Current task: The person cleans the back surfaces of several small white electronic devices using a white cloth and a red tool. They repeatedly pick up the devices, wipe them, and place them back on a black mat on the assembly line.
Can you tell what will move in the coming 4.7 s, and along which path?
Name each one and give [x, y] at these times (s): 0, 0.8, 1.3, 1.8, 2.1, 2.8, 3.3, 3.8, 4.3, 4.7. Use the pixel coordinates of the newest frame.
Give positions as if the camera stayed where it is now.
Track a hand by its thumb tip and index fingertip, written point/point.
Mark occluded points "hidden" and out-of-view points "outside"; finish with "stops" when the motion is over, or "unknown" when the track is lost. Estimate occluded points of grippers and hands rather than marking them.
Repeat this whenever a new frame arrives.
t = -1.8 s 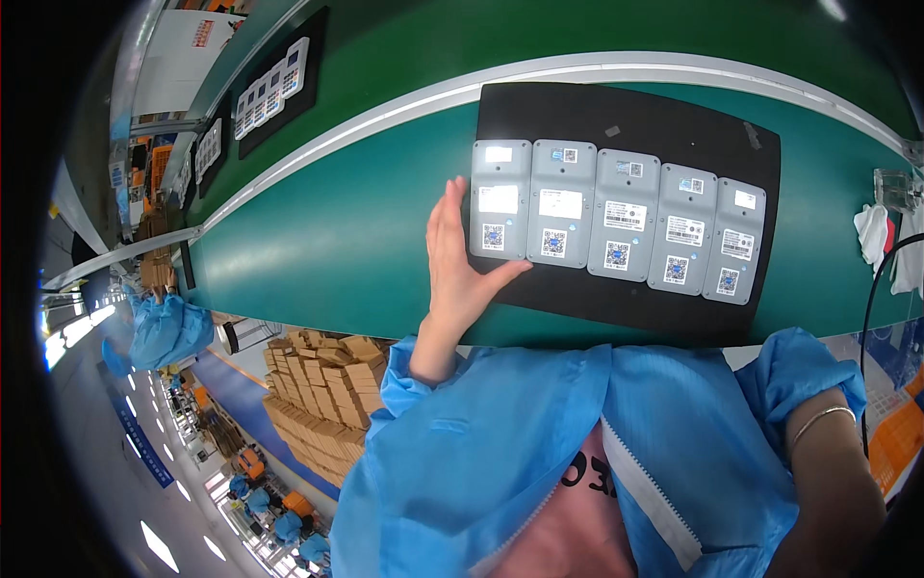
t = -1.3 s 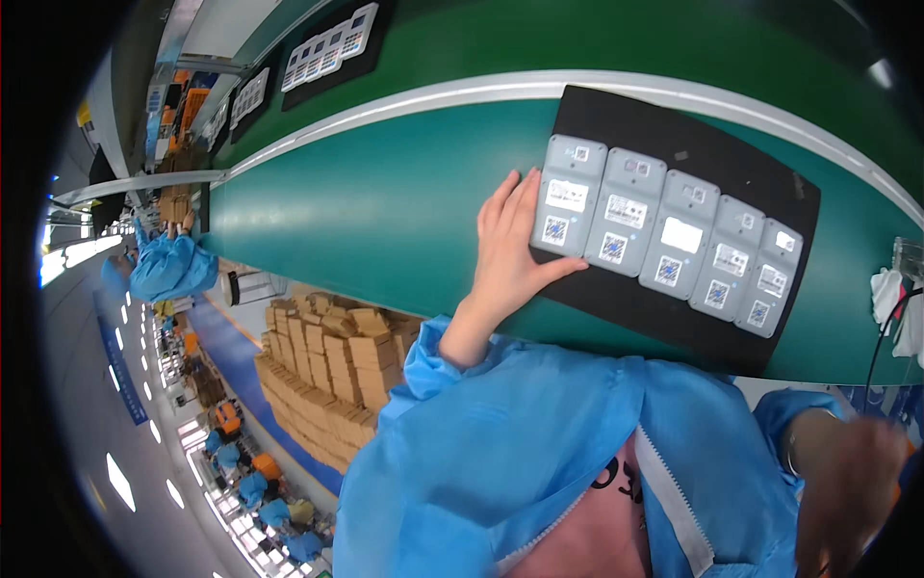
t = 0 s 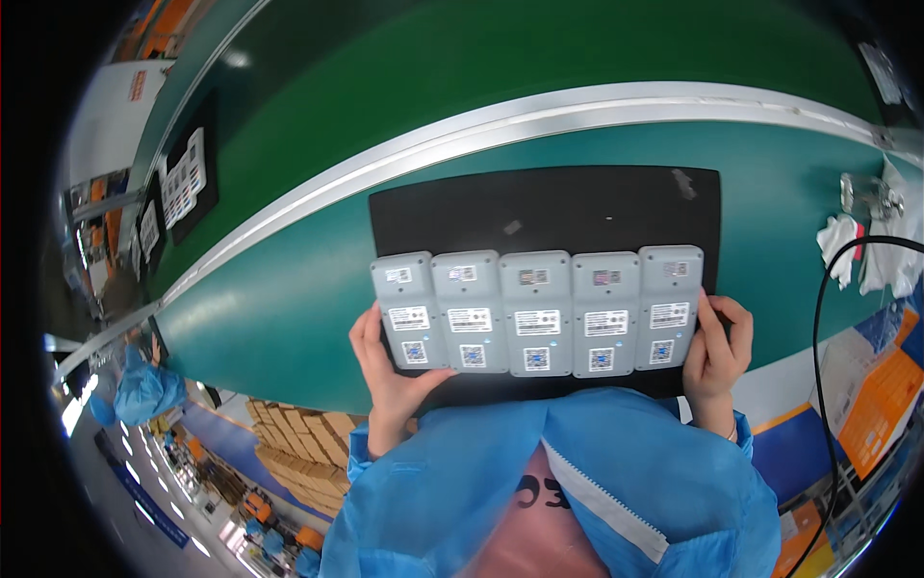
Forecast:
set of five white and grey card terminals: [537, 314] [559, 298] [529, 301] [532, 298] [545, 299] [539, 321] [557, 410] [485, 403] [454, 334] [511, 393]
left hand: [458, 371]/[375, 305] [350, 405]/[394, 299] [387, 369]/[367, 290] [484, 360]/[438, 285] [519, 354]/[488, 286] [539, 377]/[457, 258] [561, 460]/[500, 344] [477, 463]/[439, 309] [346, 347]/[401, 243] [485, 437]/[444, 317]
right hand: [705, 327]/[699, 292] [740, 301]/[726, 278] [730, 302]/[726, 265] [600, 365]/[610, 304] [578, 365]/[598, 296] [559, 354]/[604, 236] [546, 381]/[639, 336] [530, 382]/[530, 324] [525, 375]/[520, 270] [543, 395]/[558, 315]

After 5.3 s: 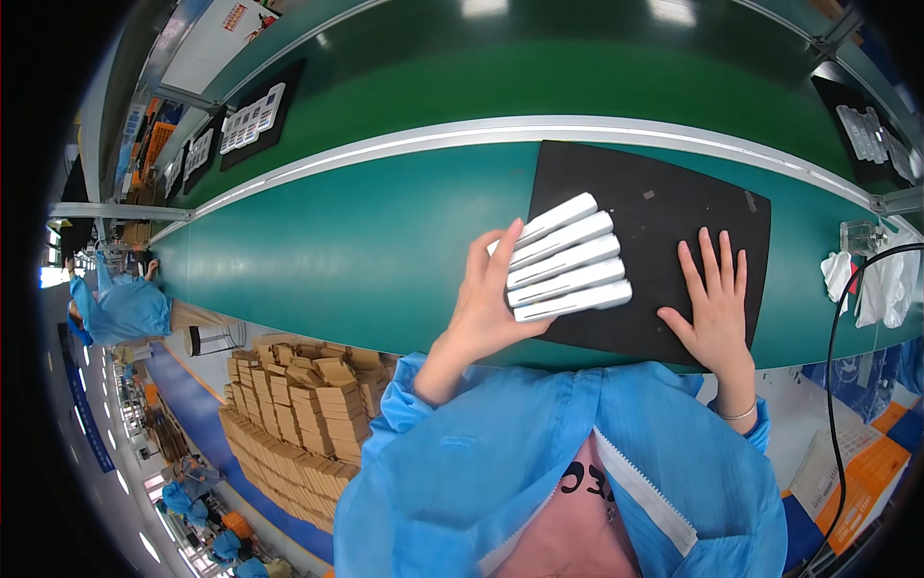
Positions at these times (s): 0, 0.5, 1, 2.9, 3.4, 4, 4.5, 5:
set of five white and grey card terminals: [564, 260] [647, 265] [658, 264] [329, 63] stops
set of five white and grey card terminals: [862, 133] [862, 133] [862, 133] [862, 133] [862, 133] [862, 133] [837, 118] [718, 172]
black foam mat: [858, 136] [858, 136] [858, 136] [858, 136] [858, 136] [858, 136] [828, 115] [699, 162]
left hand: [547, 316]/[511, 219] [588, 328]/[592, 212] [592, 314]/[638, 205] [528, 274]/[528, 251] [501, 270]/[507, 251] [480, 260]/[484, 242] [513, 247]/[518, 234] [509, 245]/[509, 222]
right hand: [658, 311]/[683, 244] [644, 347]/[697, 241] [636, 337]/[679, 224] [449, 186]/[427, 159] [569, 142]/[560, 122] [809, 138]/[827, 156] [801, 141]/[806, 136] [633, 253]/[648, 254]

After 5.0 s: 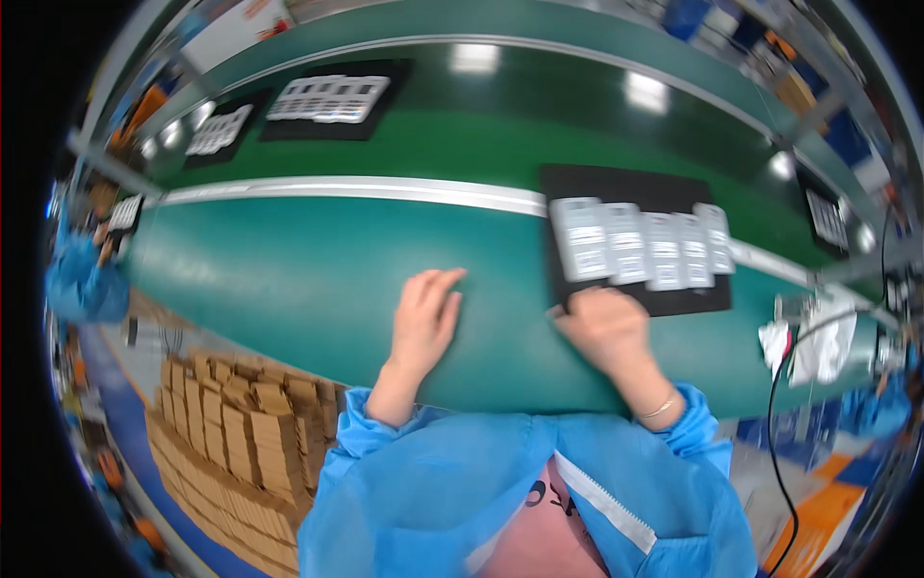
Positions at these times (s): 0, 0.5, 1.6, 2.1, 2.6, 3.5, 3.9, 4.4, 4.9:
set of five white and grey card terminals: [644, 244] [543, 318] [536, 328] [514, 329] [531, 319] [552, 323] [544, 325] stops
black foam mat: [635, 240] [540, 311] stops
white cloth: [774, 345] [774, 345] [774, 345] [774, 345] [770, 357] [827, 312] [650, 304] [653, 318] [687, 366]
left hand: [455, 296]/[458, 276] [446, 356]/[416, 299] [447, 383]/[408, 304] [444, 369]/[409, 294] [454, 334]/[447, 279] [575, 388]/[611, 378] [577, 394]/[615, 382] stops
right hand: [566, 318]/[579, 320] [611, 352]/[656, 294] [572, 402]/[635, 336] [738, 347]/[745, 345] [807, 354]/[800, 339] [808, 320]/[815, 307] [649, 333]/[651, 308] [646, 351]/[653, 320] [695, 366]/[700, 351]

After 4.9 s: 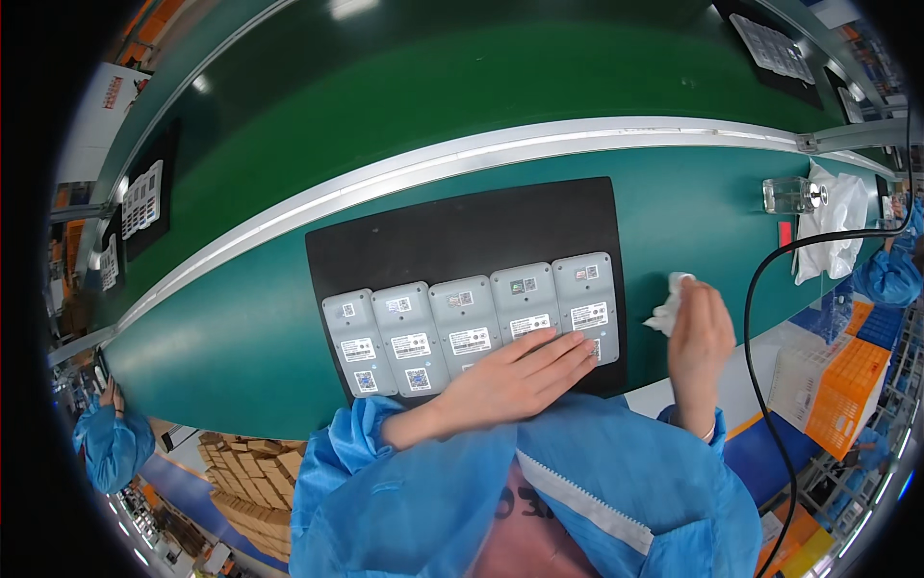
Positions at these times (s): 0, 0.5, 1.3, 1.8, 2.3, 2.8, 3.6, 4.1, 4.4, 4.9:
white cloth: [670, 303] [719, 293] stops
small flat red tool: [785, 236] [785, 236] [622, 264] [616, 244] [621, 250] hidden hidden hidden hidden hidden
left hand: [551, 375]/[588, 357] [546, 374]/[582, 355] [550, 379]/[588, 356] [553, 374]/[587, 357] [553, 378]/[589, 355] [554, 372]/[588, 357] [454, 381]/[458, 360] [336, 398]/[352, 346] [325, 399]/[351, 339] [341, 390]/[330, 333]
right hand: [680, 298]/[683, 280] [789, 247]/[794, 253] [612, 251]/[629, 244] [601, 239]/[625, 237] [611, 236]/[631, 234] [776, 239]/[797, 220] [654, 264]/[648, 242] [658, 294]/[647, 272] [661, 289]/[650, 268] [631, 296]/[621, 273]

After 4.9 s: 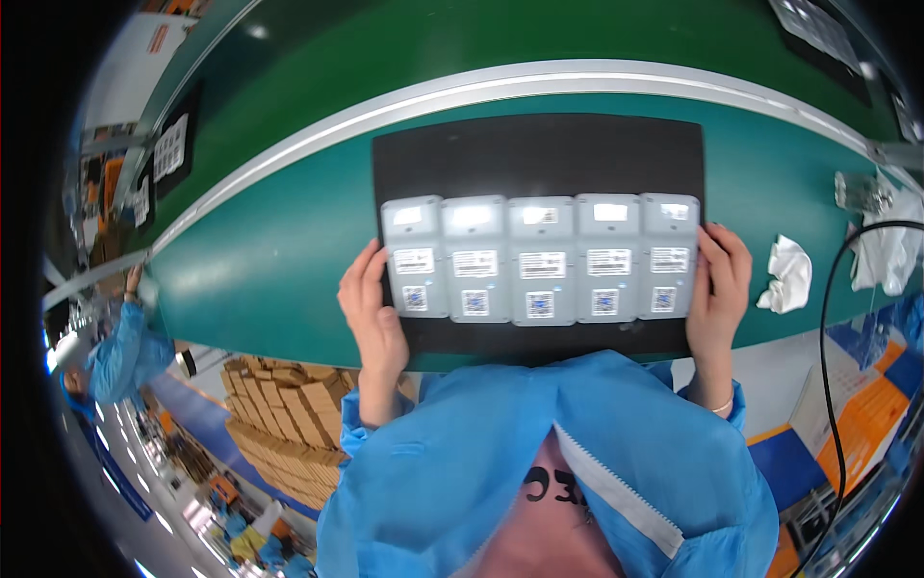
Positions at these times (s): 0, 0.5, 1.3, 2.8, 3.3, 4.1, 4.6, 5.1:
set of five white and grey card terminals: [541, 260] [533, 257] [540, 256] [540, 256] [538, 256] [541, 258] [505, 249] [547, 247]
white cloth: [787, 275] [787, 275] [787, 275] [896, 210] [635, 186] [828, 182] stops
left hand: [386, 308]/[382, 249] [381, 294]/[360, 244] [452, 315]/[414, 239] [574, 330]/[621, 311] [579, 329]/[629, 310] [503, 327]/[472, 255] [517, 315]/[466, 223] [556, 320]/[495, 205]
right hand: [704, 259]/[698, 232] [687, 265]/[686, 231] [636, 324]/[659, 245] [881, 208]/[891, 193] [668, 204]/[649, 189] [585, 324]/[587, 262] [541, 311]/[578, 220] [580, 281]/[607, 186]

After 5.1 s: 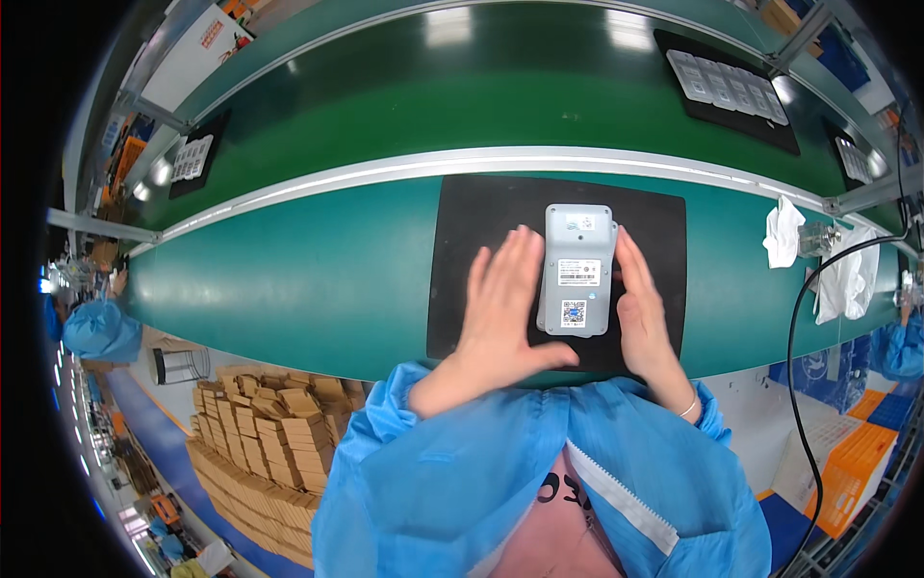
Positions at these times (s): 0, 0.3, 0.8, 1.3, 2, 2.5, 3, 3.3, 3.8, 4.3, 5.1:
set of five white and grey card terminals: [577, 269] [570, 276] [576, 336] [534, 303] [540, 309] [531, 272] [564, 290] [567, 288] [566, 287] [568, 296] [322, 135]
black foam mat: [559, 275] [559, 275] [559, 275] [559, 275] [559, 275] [559, 275] [559, 275] [559, 275] [559, 275] [559, 275] [332, 124]
left hand: [575, 337]/[541, 238] [555, 324]/[538, 227] [571, 423]/[556, 282] [454, 298]/[486, 232] [512, 366]/[536, 251] [532, 339]/[476, 265] [513, 360]/[515, 232] [519, 349]/[541, 232] [506, 334]/[551, 239] [422, 315]/[415, 282] [328, 186]/[311, 178]
right hand: [597, 299]/[615, 238] [564, 329]/[607, 235] [564, 350]/[623, 272] [562, 361]/[573, 252] [539, 372]/[555, 252] [598, 325]/[612, 258] [621, 356]/[639, 261] [579, 366]/[615, 252] [601, 349]/[610, 260] [652, 367]/[673, 313] [483, 281]/[468, 245]

